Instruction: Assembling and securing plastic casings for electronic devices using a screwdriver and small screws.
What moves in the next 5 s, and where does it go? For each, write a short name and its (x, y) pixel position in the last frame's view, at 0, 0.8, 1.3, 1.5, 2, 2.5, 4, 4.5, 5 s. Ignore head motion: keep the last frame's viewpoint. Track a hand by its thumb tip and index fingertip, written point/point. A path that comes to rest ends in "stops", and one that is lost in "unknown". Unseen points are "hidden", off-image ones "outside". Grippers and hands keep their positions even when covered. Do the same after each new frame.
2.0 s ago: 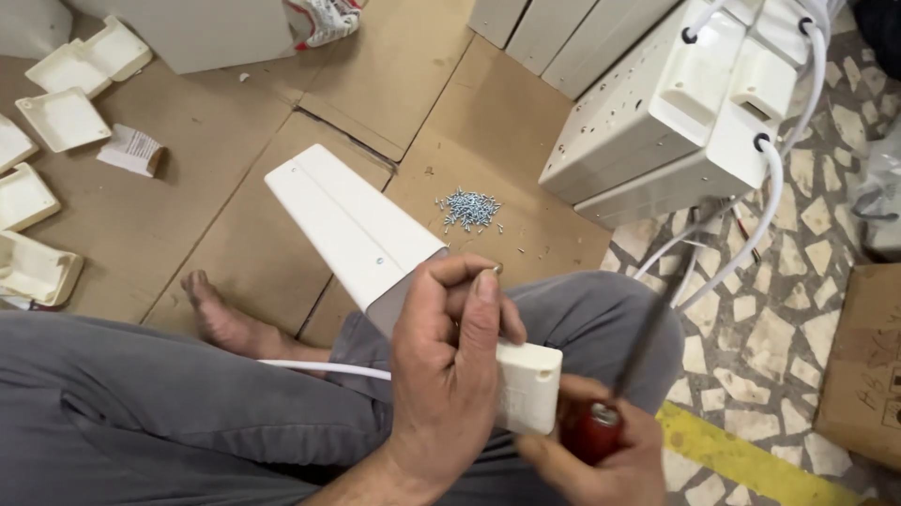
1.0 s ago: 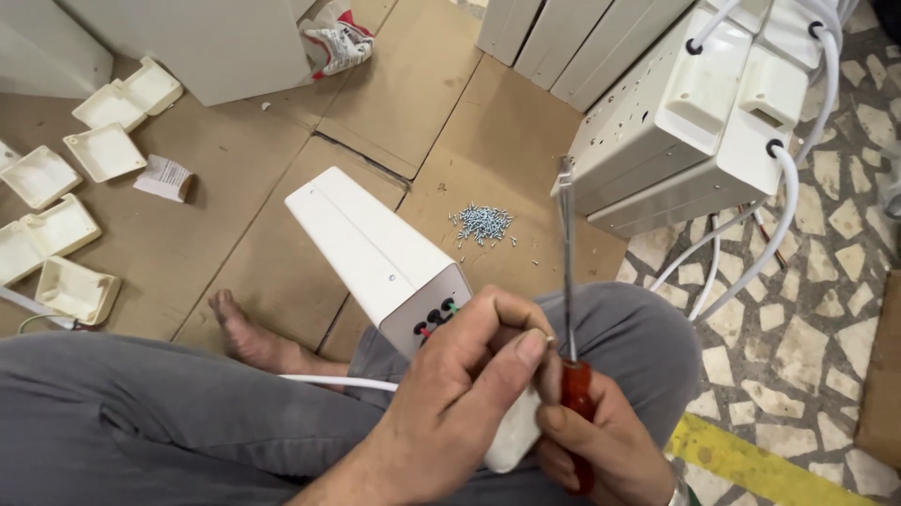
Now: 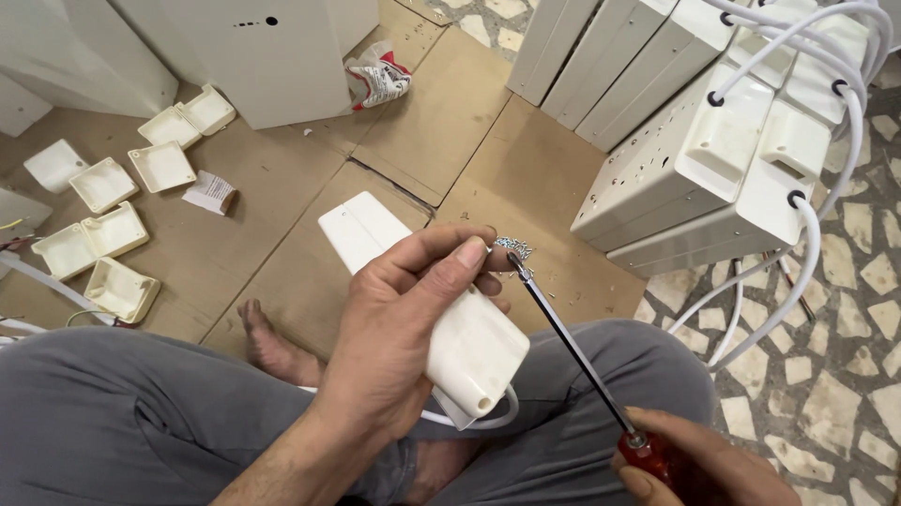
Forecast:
red-handled screwdriver: (608, 401) (609, 402) (604, 426) (672, 366) (656, 321) (639, 350) (748, 475) (717, 455) (728, 447)
white device casing with cable: (387, 264) (387, 264) (387, 264) (387, 264) (387, 264) (387, 264) (375, 273) (363, 268) (352, 268)
small cream plastic cover: (476, 351) (499, 363) (504, 369) (512, 372) (552, 368) (532, 400) (490, 372) (475, 364) (465, 365)
small silver screw: (489, 250) (509, 259) (512, 274) (540, 261) (616, 224) (705, 181) (557, 353) (541, 342) (543, 340)
left hand: (465, 252)/(490, 241) (491, 253)/(522, 255) (496, 269)/(523, 264) (483, 266)/(512, 243) (471, 289)/(492, 231) (487, 447)/(559, 292) (476, 411)/(540, 279) (480, 408)/(522, 274) (448, 395)/(516, 283)
right hand: (635, 469)/(643, 421) (648, 472)/(650, 422) (645, 484)/(632, 439) (634, 465)/(634, 420) (596, 389)/(611, 378) (574, 415)/(594, 416) outside/(811, 476) outside/(778, 453) (826, 499)/(803, 447)

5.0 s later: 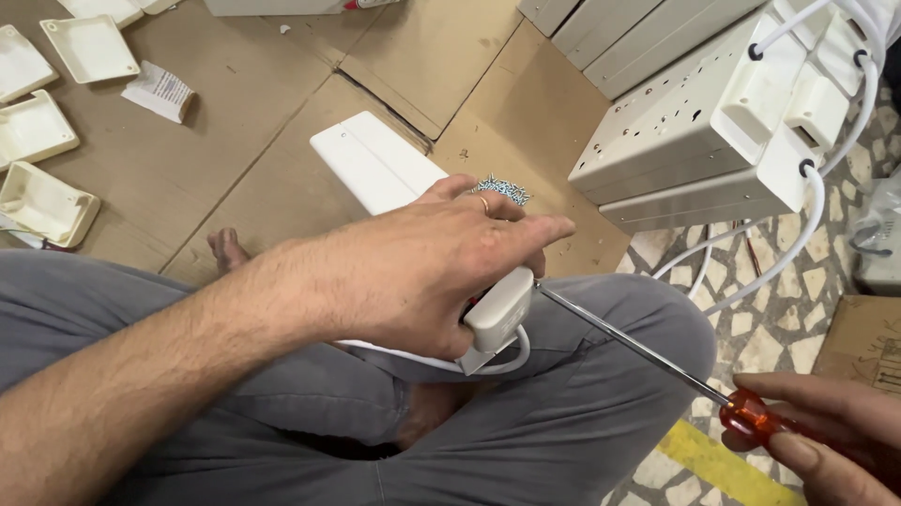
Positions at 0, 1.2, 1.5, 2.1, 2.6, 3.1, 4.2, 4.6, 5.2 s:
red-handled screwdriver: (704, 389) (709, 400) (736, 398) (733, 402) (736, 396) (722, 395) (729, 392) (724, 377) (755, 340)
small cream plastic cover: (501, 309) (506, 310) (512, 306) (508, 299) (508, 301) (505, 306) (509, 302) (511, 292) (518, 287)
small silver screw: (536, 284) (548, 288) (564, 286) (560, 278) (558, 280) (546, 284) (553, 284) (551, 270) (555, 261)
left hand: (477, 340)/(569, 224) (476, 361)/(533, 262) (478, 340)/(527, 267) (467, 338)/(531, 267) (474, 347)/(540, 249) (473, 351)/(542, 252) (480, 337)/(544, 242) (488, 327)/(545, 225) (491, 323)/(547, 218)
right hand: (789, 435)/(771, 391) (761, 440)/(766, 409) (774, 463)/(769, 425) (798, 458)/(795, 430) (791, 435)/(784, 399) (769, 452)/(758, 398) (797, 430)/(787, 428) (782, 417)/(785, 389) (785, 399)/(809, 328)

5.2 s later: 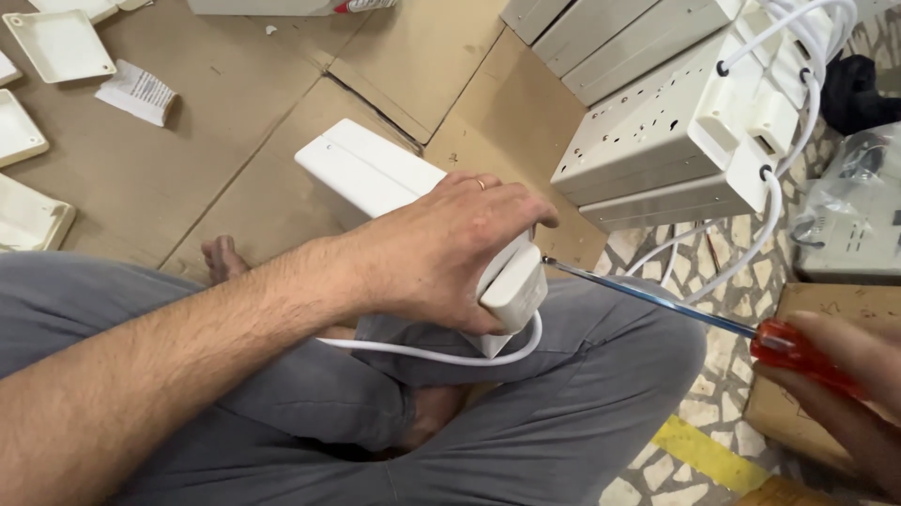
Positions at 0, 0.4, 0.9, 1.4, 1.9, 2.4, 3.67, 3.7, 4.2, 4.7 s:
red-handled screwdriver: (729, 326) (711, 331) (706, 331) (765, 299) (786, 114) (784, 118) (613, 449) (613, 449) (620, 452) (631, 452)
white device casing with cable: (390, 188) (382, 189) (391, 188) (417, 237) stops
small cream plastic cover: (515, 285) (505, 282) (509, 282) (495, 295) stops
small silver screw: hidden hidden hidden hidden hidden hidden (500, 358) (488, 355) (464, 375) (472, 349)
left hand: (498, 320)/(549, 219) (488, 322)/(546, 226) (502, 317)/(558, 222) (568, 159)/(561, 130) (509, 184)/(517, 173) (513, 173)/(512, 173) (483, 352)/(498, 366) (474, 350)/(489, 363) (448, 355)/(465, 363) (456, 357)/(475, 363)
right hand: (757, 378)/(775, 313) (747, 382)/(750, 331) (722, 374)/(723, 328) (758, 307)/(766, 268) (763, 124)/(746, 112) (769, 127)/(747, 114) (756, 396)/(735, 366) (764, 392)/(743, 363) (793, 389)/(758, 365) (742, 434)/(708, 416)

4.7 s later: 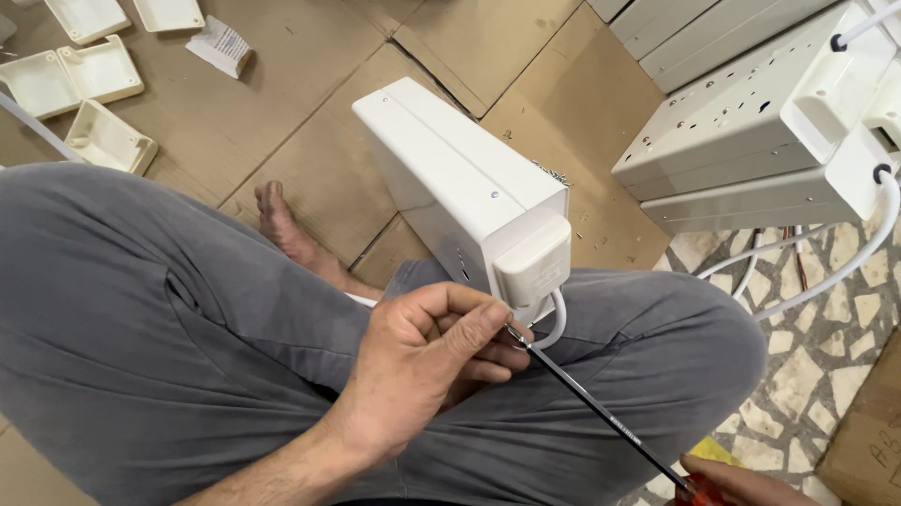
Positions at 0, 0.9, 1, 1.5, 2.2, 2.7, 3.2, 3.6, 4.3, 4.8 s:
red-handled screwdriver: (664, 469) (702, 444) (721, 440) (745, 453) (797, 417) (803, 389) (811, 352) (813, 358) (816, 371) (816, 357)
white device casing with cable: (453, 190) (438, 147) (456, 150) (487, 226) (495, 222) (497, 224) (506, 218) (508, 216) (500, 232) (506, 226)
small cream plastic cover: (532, 261) (537, 265) (547, 260) (578, 243) (602, 229) (607, 227) (619, 218) (623, 218) (606, 248) (612, 238)
small silver screw: (507, 326) (557, 290) (581, 278) (571, 310) (606, 276) (611, 271) (617, 266) (624, 264) (624, 285) (633, 274)
left hand: (487, 308)/(506, 321) (505, 278)/(605, 229) (511, 282)/(630, 216) (531, 269)/(632, 211) (553, 258)/(626, 193) (557, 259)/(627, 191) (562, 255)/(635, 180) (567, 256)/(640, 178) (519, 277)/(649, 215) (535, 269)/(633, 214)
right hand: (801, 474)/(762, 447) (758, 497)/(735, 466) (771, 486)/(749, 459) (820, 500)/(794, 462) (888, 474)/(874, 446) unknown

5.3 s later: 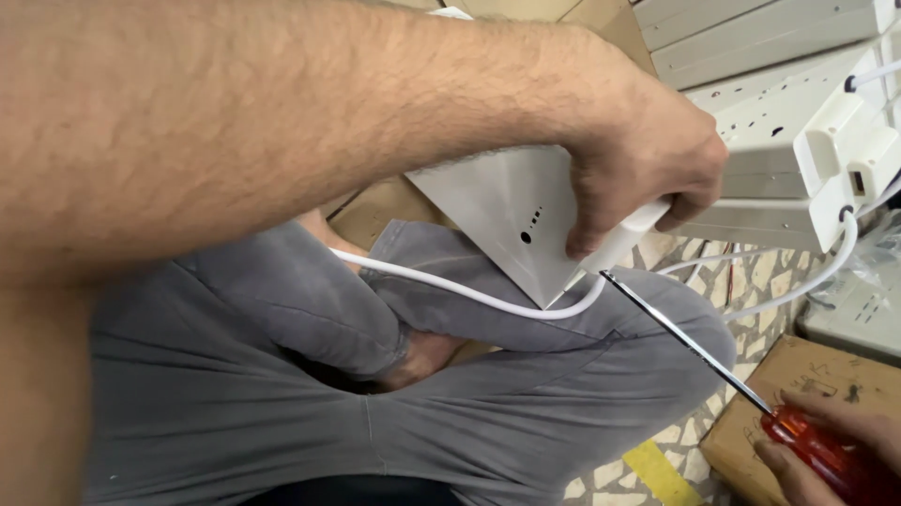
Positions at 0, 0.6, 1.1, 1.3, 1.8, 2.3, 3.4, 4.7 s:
red-handled screwdriver: (749, 394) (717, 414) (712, 422) (752, 412) (727, 414) (717, 420) (696, 432) (689, 417)
white device casing with cable: (514, 205) (543, 117) (608, 147) (610, 153) (605, 154) (607, 162) (597, 172) (586, 163)
small cream plastic cover: (625, 235) (631, 246) (666, 250) (662, 247) (659, 251) (659, 252) (651, 267) (646, 261)
small silver screw: (602, 273) (583, 283) (602, 289) (628, 291) (606, 291) (601, 295) (589, 305) (580, 300)
left hand: (561, 255)/(650, 222) (591, 263)/(663, 228) (623, 278)/(717, 221) (613, 276)/(723, 208) (608, 285)/(728, 208) (607, 287)/(733, 205) (586, 280)/(681, 206) (586, 272)/(682, 201)
right hand: (774, 439)/(791, 399) (753, 471)/(771, 426) (749, 478)/(748, 454) (782, 454)/(791, 416) (747, 461)/(758, 432) (726, 465)/(741, 424) (720, 462)/(717, 454) (717, 467)/(727, 445)

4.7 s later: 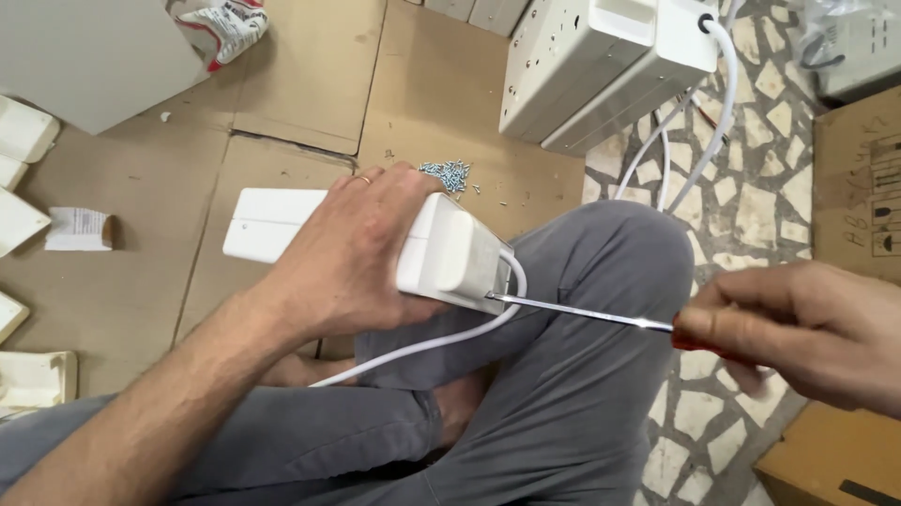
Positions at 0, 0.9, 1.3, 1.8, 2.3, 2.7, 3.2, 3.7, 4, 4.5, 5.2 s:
red-handled screwdriver: (655, 325) (653, 323) (655, 323) (655, 317) (653, 319) (716, 257) (679, 222) (666, 227) (661, 244) (673, 252) (669, 228)
white device casing with cable: (338, 236) (339, 229) (339, 228) (337, 231) (335, 230) (324, 237) (327, 234) (322, 238) stops
left hand: (432, 302)/(444, 191) (429, 298)/(440, 186) (428, 299)/(441, 188) (430, 301)/(440, 189) (422, 296)/(432, 184) (419, 299)/(428, 186) (422, 299)/(430, 186) (418, 298)/(426, 188) stops
right hand: (704, 358)/(709, 323) (706, 338)/(720, 344) (706, 340)/(707, 335) (716, 351)/(709, 314) (687, 332)/(690, 342) (754, 283)/(749, 259) (716, 259)/(715, 206) (704, 263)/(699, 218) (693, 260)/(692, 240) (676, 255)/(668, 232) (713, 243)/(703, 195)

